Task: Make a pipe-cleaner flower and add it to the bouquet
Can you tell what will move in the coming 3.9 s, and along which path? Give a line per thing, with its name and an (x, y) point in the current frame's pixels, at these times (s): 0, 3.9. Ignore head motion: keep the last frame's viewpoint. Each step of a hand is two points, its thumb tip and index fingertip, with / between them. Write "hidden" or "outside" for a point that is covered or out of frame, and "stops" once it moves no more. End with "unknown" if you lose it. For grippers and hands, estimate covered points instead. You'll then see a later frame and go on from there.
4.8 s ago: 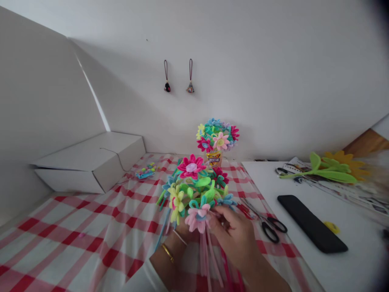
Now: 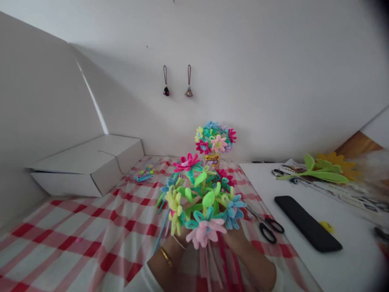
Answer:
multicolored pipe-cleaner flower bouquet: (201, 201) (241, 196)

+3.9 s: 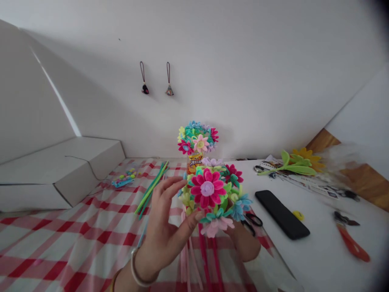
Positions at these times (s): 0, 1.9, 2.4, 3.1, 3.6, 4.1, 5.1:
multicolored pipe-cleaner flower bouquet: (214, 197) (230, 187) (241, 184) (239, 173) (240, 170) (239, 164) (247, 173)
left hand: (196, 212)/(185, 185) (194, 187)/(201, 184) (216, 175)/(216, 173) (225, 164)/(223, 161) (226, 164)/(223, 164) (229, 163)/(223, 158) (226, 171)/(222, 172)

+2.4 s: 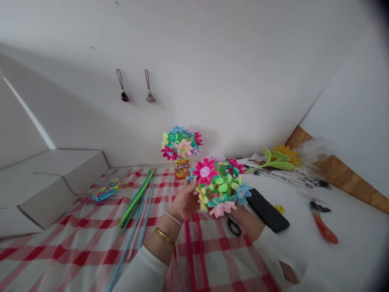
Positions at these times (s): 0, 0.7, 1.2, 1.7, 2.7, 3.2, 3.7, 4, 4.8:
multicolored pipe-cleaner flower bouquet: (220, 187) (223, 174) (224, 171) (223, 166) (229, 174) (221, 178) (223, 176) (224, 175) (228, 175)
left hand: (197, 179)/(199, 176) (210, 167)/(208, 164) (211, 167)/(209, 166) (214, 165)/(209, 160) (209, 174)/(206, 175) (215, 191)/(217, 187) (222, 182)/(214, 167) (217, 179)/(214, 166) (219, 181)/(225, 169)

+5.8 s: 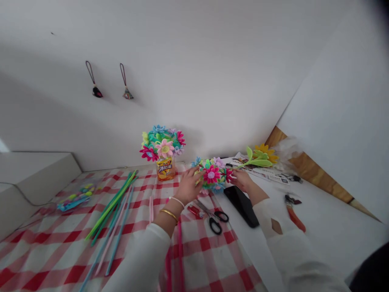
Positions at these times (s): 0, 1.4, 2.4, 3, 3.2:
left hand: (202, 182)/(206, 171) (222, 179)/(224, 169) (205, 180)/(194, 173) (206, 181)/(195, 169) (213, 182)/(202, 166)
right hand: (230, 169)/(228, 169) (228, 177)/(227, 168) (227, 174)/(227, 167) stops

